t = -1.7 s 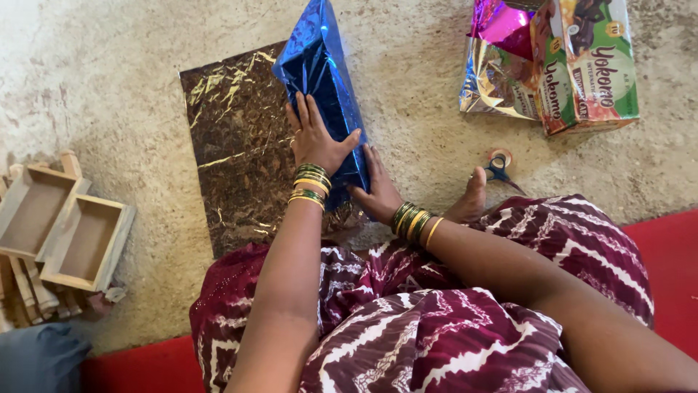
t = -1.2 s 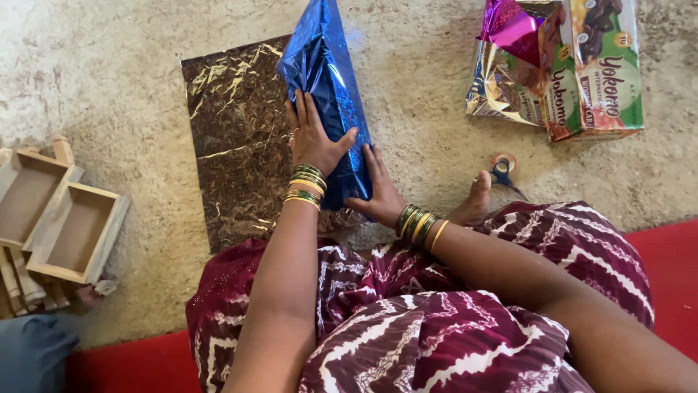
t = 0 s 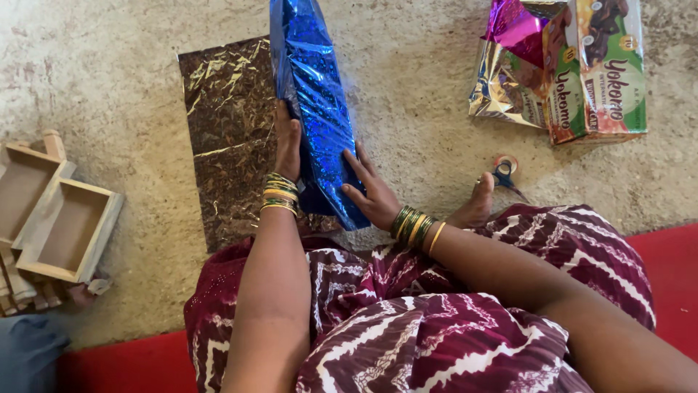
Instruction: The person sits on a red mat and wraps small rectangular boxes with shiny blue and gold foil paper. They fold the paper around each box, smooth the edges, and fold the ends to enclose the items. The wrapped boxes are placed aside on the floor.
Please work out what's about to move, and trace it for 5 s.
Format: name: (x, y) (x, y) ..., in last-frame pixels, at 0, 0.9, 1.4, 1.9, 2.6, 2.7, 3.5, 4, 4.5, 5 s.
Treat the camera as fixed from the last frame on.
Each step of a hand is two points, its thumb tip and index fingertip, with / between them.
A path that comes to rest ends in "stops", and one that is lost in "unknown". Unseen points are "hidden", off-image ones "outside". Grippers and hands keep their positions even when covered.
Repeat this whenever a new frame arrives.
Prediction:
long box in shiny blue foil paper: (317, 109) (302, 120) (300, 122) (298, 118) stops
left hand: (297, 120)/(279, 95) (283, 125)/(273, 108) (279, 128)/(279, 117) (284, 128)/(257, 110) (286, 120)/(257, 105) (278, 126)/(245, 118) (277, 128)/(256, 149) (278, 124)/(267, 138) (275, 127)/(276, 138) (275, 126)/(278, 134)
right hand: (344, 187)/(347, 149) (329, 193)/(330, 154) (327, 194)/(324, 157) (326, 194)/(324, 155) (322, 192)/(317, 156) stops

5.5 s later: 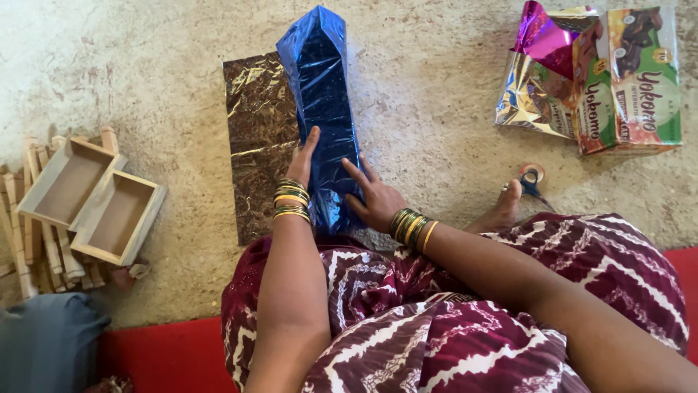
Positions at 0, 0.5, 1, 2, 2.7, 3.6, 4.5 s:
long box in shiny blue foil paper: (325, 122) (326, 121) (325, 123) (323, 124) (328, 122) (370, 116) (397, 116)
left hand: (315, 128)/(314, 138) (325, 140)/(285, 126) (367, 149)/(297, 120) (357, 148)/(285, 119) (298, 104)/(299, 101) (338, 102)/(348, 100) (367, 110)/(376, 106)
right hand: (348, 198)/(345, 158) (349, 201)/(344, 157) (349, 203)/(350, 160) (374, 220)/(381, 180) (340, 130)/(352, 97) (378, 131)/(394, 95) (403, 134)/(423, 92)

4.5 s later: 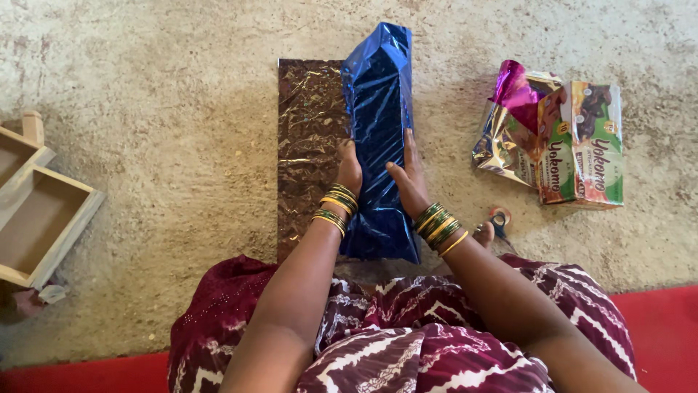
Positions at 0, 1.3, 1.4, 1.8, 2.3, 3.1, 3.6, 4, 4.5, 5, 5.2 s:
long box in shiny blue foil paper: (380, 144) (374, 146) (373, 146) (373, 148) (371, 144) (366, 147) (364, 148) (362, 151) (356, 152) stops
left hand: (349, 134)/(357, 130) (347, 140)/(327, 138) (346, 143)/(326, 138) (352, 137)/(345, 136) (377, 153)/(340, 140) (364, 155)/(329, 144) (360, 153)/(331, 145) (351, 152)/(334, 148) (337, 153)/(327, 145) (368, 160)/(335, 137) (388, 179)/(335, 140)
right hand: (387, 164)/(409, 125) (379, 164)/(397, 125) (378, 165)/(396, 125) (375, 166)/(392, 125) (358, 174)/(384, 132) (351, 222)/(368, 171) (373, 217)/(395, 174) (378, 196)/(385, 173) (368, 197)/(379, 171) (365, 197)/(380, 167) (364, 205)/(370, 177)

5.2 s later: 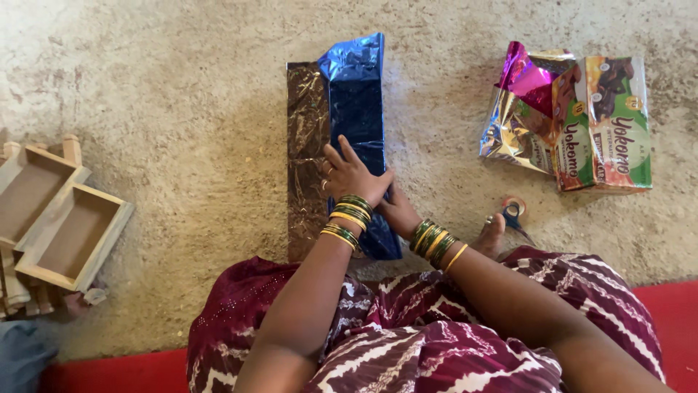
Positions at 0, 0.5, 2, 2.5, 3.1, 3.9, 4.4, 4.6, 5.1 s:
long box in shiny blue foil paper: (359, 142) (346, 144) (379, 138) (395, 146) (397, 129) (370, 141) (380, 152) stops
left hand: (392, 172)/(336, 137) (363, 165)/(313, 136) (354, 177)/(386, 171) (354, 169)/(371, 171) (379, 147)/(345, 121) (391, 160)/(344, 152) (381, 157)/(354, 145) (380, 156)/(354, 146) (377, 159)/(362, 140)
right hand: (371, 200)/(377, 171) (382, 166)/(381, 154) (428, 156)/(395, 157) (436, 163)/(409, 160) (404, 159)/(439, 98) (372, 199)/(401, 136) (416, 142)/(413, 149) (414, 139)/(415, 152) (412, 150)/(406, 139)

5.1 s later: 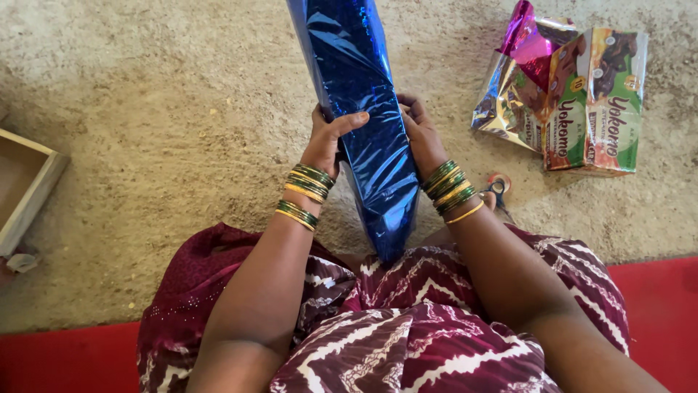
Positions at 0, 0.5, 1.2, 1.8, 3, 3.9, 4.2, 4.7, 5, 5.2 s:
long box in shiny blue foil paper: (364, 115) (366, 117) (368, 119) (369, 119) (372, 123) (365, 114) (365, 113) (367, 115) (361, 103) (368, 98)
left hand: (363, 118)/(345, 96) (360, 114)/(357, 97) (367, 119)/(374, 117) (366, 117)/(375, 118) (358, 112)/(367, 112) (358, 110)/(366, 108) (355, 109)/(363, 113) (356, 104)/(362, 105) (360, 94)/(344, 88) (369, 97)/(353, 88)
right hand: (400, 111)/(393, 99) (399, 104)/(391, 96) (401, 98)/(397, 106) (401, 101)/(399, 103) (403, 96)/(383, 73) (400, 95)/(403, 71) (399, 96)/(399, 72) (420, 81)/(410, 68) (448, 59)/(446, 23) (389, 61)/(404, 22)

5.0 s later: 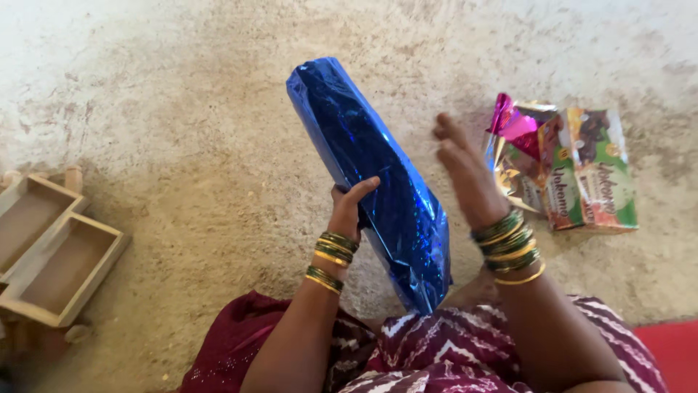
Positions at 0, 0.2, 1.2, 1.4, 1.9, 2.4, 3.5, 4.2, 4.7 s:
long box in shiny blue foil paper: (376, 186) (382, 181) (402, 173) (403, 173) (405, 184) (403, 171) (404, 172) (393, 175) (422, 160)
left hand: (375, 179)/(361, 173) (383, 182)/(369, 174) (400, 201)/(386, 165) (401, 202)/(387, 165) (399, 202)/(388, 165) (373, 163)/(344, 134) (370, 150)/(358, 151) (347, 154)/(324, 132) (346, 168)/(308, 137)
right hand: (444, 151)/(440, 123) (397, 154)/(407, 124) (441, 151)/(411, 149) (443, 145)/(408, 141) (440, 139)/(399, 140) (438, 145)/(399, 147) (421, 155)/(393, 158) (413, 166)/(388, 164) (443, 137)/(416, 126)

